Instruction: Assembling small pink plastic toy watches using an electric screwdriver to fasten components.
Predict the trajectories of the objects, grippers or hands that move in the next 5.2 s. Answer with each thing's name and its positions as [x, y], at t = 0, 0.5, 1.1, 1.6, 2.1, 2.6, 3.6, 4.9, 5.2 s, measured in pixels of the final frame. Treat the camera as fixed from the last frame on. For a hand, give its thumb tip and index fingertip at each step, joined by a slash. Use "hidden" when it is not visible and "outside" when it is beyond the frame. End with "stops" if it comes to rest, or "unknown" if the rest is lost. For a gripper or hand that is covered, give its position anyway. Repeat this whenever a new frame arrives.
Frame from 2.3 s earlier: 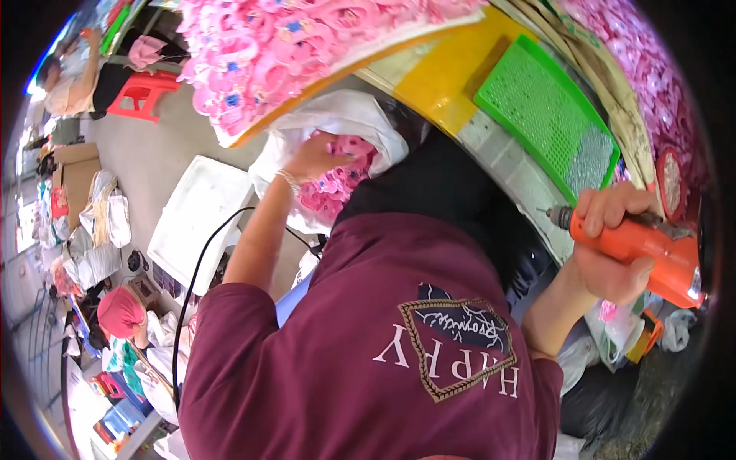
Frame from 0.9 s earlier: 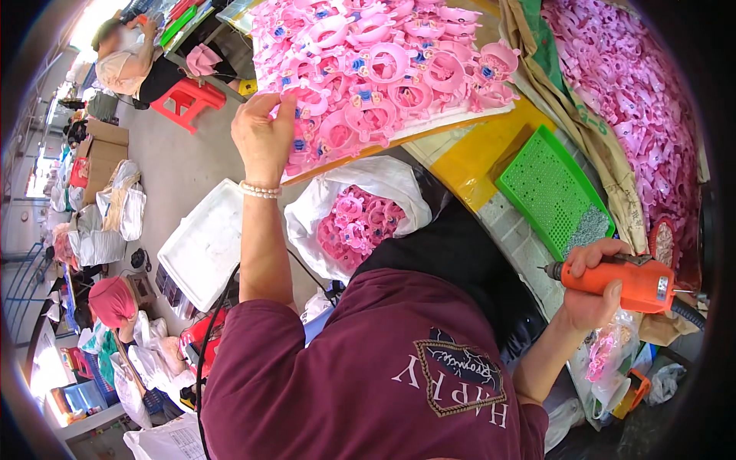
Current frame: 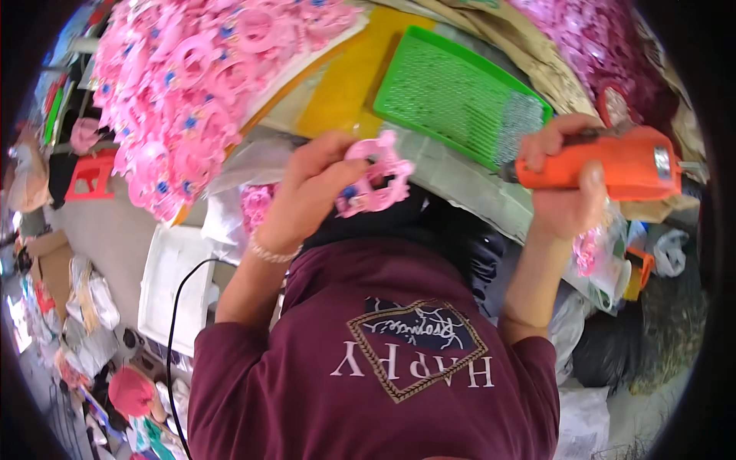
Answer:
orange electric screwdriver: [598, 166] [595, 146] [576, 106] [572, 103] [570, 104] [594, 141] [561, 195] [598, 140] [575, 115]
pink plastic toy watch: [375, 175] [417, 185] [428, 168] [428, 168] [431, 167] [431, 167] [432, 166] [442, 176] [446, 173]
left hand: [360, 164]/[368, 155] [411, 184]/[421, 169] [428, 180]/[433, 165] [434, 193]/[433, 164] [439, 194]/[430, 163] [437, 196]/[431, 162] [441, 193]/[434, 164] [444, 206]/[442, 176] [443, 199]/[444, 174]
right hand: [595, 172]/[571, 113] [601, 148]/[572, 95] [570, 99]/[536, 69] [565, 93]/[532, 71] [564, 93]/[530, 70] [627, 158]/[579, 95] [603, 246]/[540, 148] [621, 154]/[577, 94] [570, 106]/[539, 81]

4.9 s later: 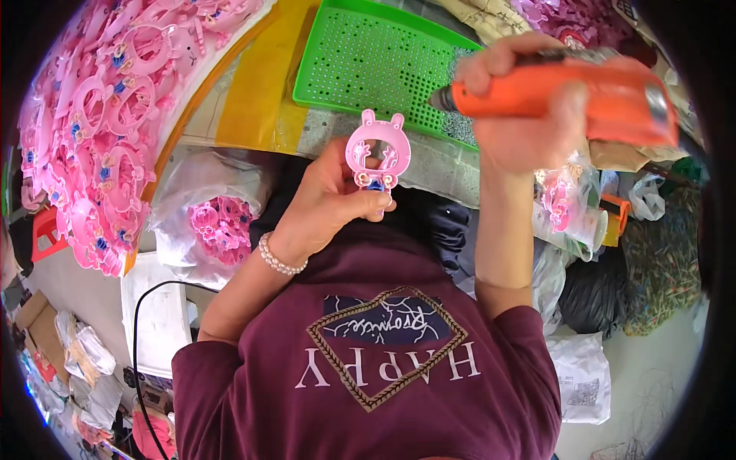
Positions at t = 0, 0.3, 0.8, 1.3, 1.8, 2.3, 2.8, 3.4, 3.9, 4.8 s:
orange electric screwdriver: [563, 97] [529, 66] [532, 72] [567, 155] [521, 181] [501, 212] [510, 204] [501, 238] [551, 196] [544, 148]
pink plastic toy watch: [377, 159] [382, 154] [383, 152] [389, 147] [384, 146] [384, 145] [381, 145] [382, 156] [363, 166] hidden
left hand: [386, 193]/[378, 157] [383, 184]/[381, 155] [386, 182]/[381, 155] [390, 174]/[388, 152] [387, 175]/[386, 149] [389, 168]/[386, 148] [387, 170]/[383, 148] [391, 177]/[385, 161] [361, 191]/[358, 160] [171, 233]/[167, 231]
right hand: [596, 113]/[531, 42] [521, 57]/[479, 32] [527, 64]/[485, 34] [629, 224]/[560, 92] [569, 253]/[474, 129] [507, 261]/[449, 140] [502, 233]/[436, 131] [485, 274]/[436, 175] [607, 259]/[541, 121] [549, 158]/[512, 86]

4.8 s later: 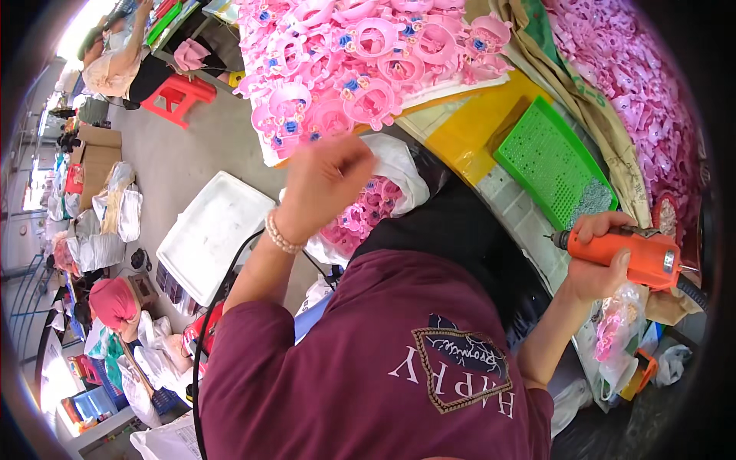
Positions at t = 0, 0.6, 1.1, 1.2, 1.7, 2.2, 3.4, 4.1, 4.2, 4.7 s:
orange electric screwdriver: [623, 253] [622, 257] [622, 255] [622, 253] [621, 254] [642, 236] [629, 186] [641, 200] [641, 207] [624, 271]
pink plastic toy watch: [369, 99] [369, 99] [363, 97] [360, 95] [357, 88] [481, 182] [519, 216] stops
left hand: [367, 166]/[364, 163] [343, 112]/[376, 69] [356, 105]/[362, 69] [353, 103]/[357, 67] [359, 95]/[349, 56] [475, 210]/[477, 164] [507, 232]/[522, 212] [515, 243]/[526, 212] [518, 242]/[526, 212] [528, 245]/[531, 217]
right hand: [625, 256]/[619, 210] [620, 260]/[615, 217] [620, 259]/[616, 214] [620, 256]/[615, 213] [620, 256]/[615, 214] [635, 233]/[625, 195] [625, 175]/[603, 152] [654, 210]/[632, 161] [661, 219]/[634, 167] [635, 336]/[623, 223]

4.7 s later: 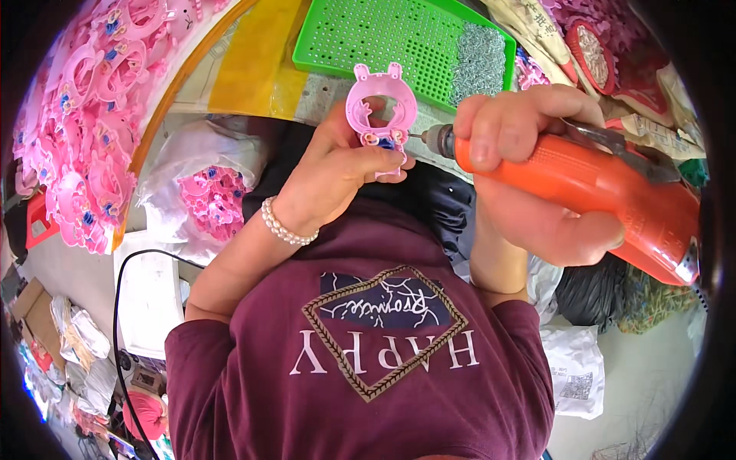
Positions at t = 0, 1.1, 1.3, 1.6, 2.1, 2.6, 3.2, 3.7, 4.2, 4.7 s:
orange electric screwdriver: [581, 184] [550, 202] [545, 204] [551, 216] [594, 166] [559, 66] [544, 62] [553, 67] [577, 177] [553, 189]
pink plastic toy watch: [382, 115] [383, 125] [382, 126] [387, 129] [387, 125] [404, 159] [400, 140] [395, 137] [402, 130] [400, 130]
left hand: [402, 153]/[394, 109] [405, 165]/[393, 126] [406, 167]/[392, 126] [409, 171]/[393, 127] [406, 165]/[398, 121] [398, 184]/[398, 150] [402, 175]/[398, 138] [401, 172]/[393, 138] [410, 167]/[403, 145] [410, 168]/[404, 142]
right hand: [618, 281]/[559, 97] [570, 255]/[490, 117] [562, 234]/[478, 105] [574, 259]/[483, 137] [649, 271]/[589, 94] [563, 62]/[501, 15] [544, 55]/[482, 11] [562, 64]/[493, 10] [626, 279]/[586, 113] [597, 263]/[519, 111]

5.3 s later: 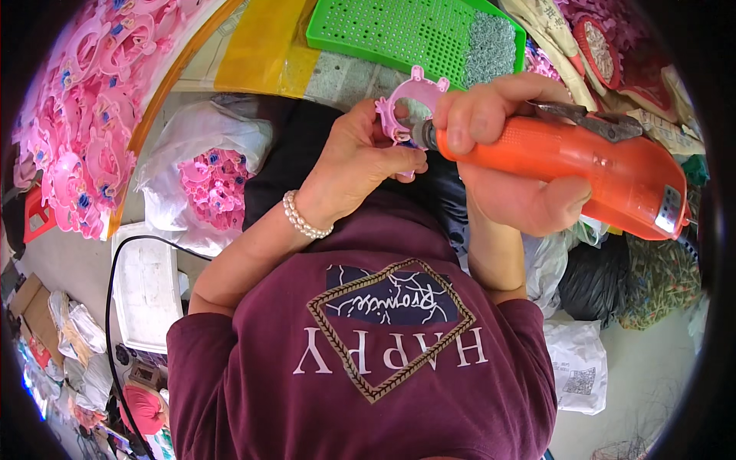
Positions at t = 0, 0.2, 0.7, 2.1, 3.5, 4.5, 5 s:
orange electric screwdriver: [563, 163] [560, 167] [552, 191] [585, 141] [572, 117] stops
left hand: [424, 154]/[414, 120] [425, 154]/[412, 124] [422, 156]/[410, 123] [221, 196]/[190, 167] [133, 170]/[80, 151] [126, 184]/[118, 176] [128, 187]/[123, 179]
right hand: [599, 233]/[520, 86] [594, 233]/[511, 82] [557, 234]/[464, 114] [609, 172]/[553, 75] [586, 137]/[535, 54] [582, 136]/[529, 55] [580, 131]/[525, 54]

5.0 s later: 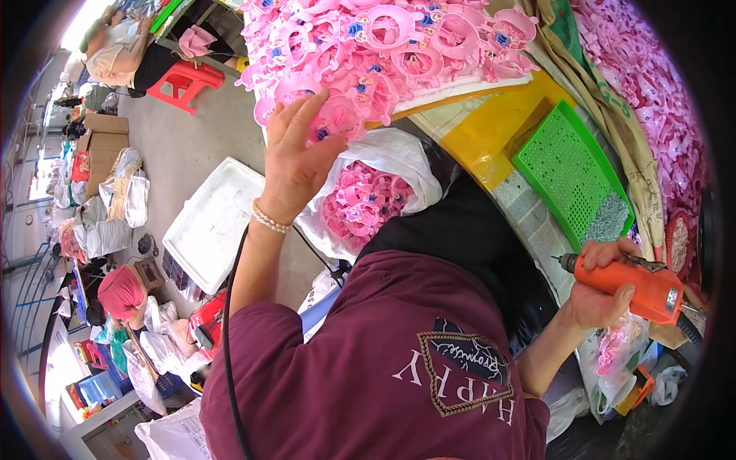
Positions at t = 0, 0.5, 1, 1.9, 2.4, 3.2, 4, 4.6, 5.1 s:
orange electric screwdriver: [629, 285] [630, 282] [629, 280] [629, 278] [634, 284] [642, 270] [662, 233] [648, 224] hidden
pink plastic toy watch: [337, 121] [338, 124] [337, 120] [348, 143] [457, 181] [495, 230] [496, 238] [508, 224] [511, 225]
left hand: [338, 147]/[343, 138] [336, 153]/[340, 144] [338, 145]/[335, 142] [343, 160]/[344, 158] [456, 210]/[452, 174] [504, 272]/[518, 235] [513, 270]/[519, 235] [525, 258]/[532, 222] [528, 256]/[531, 223]
right hand: [632, 293]/[625, 235] [632, 292]/[623, 233] [632, 289]/[624, 232] [632, 286]/[622, 231] [640, 291]/[630, 230] [661, 277]/[645, 221] [670, 232]/[648, 184] [648, 217]/[627, 180] unknown

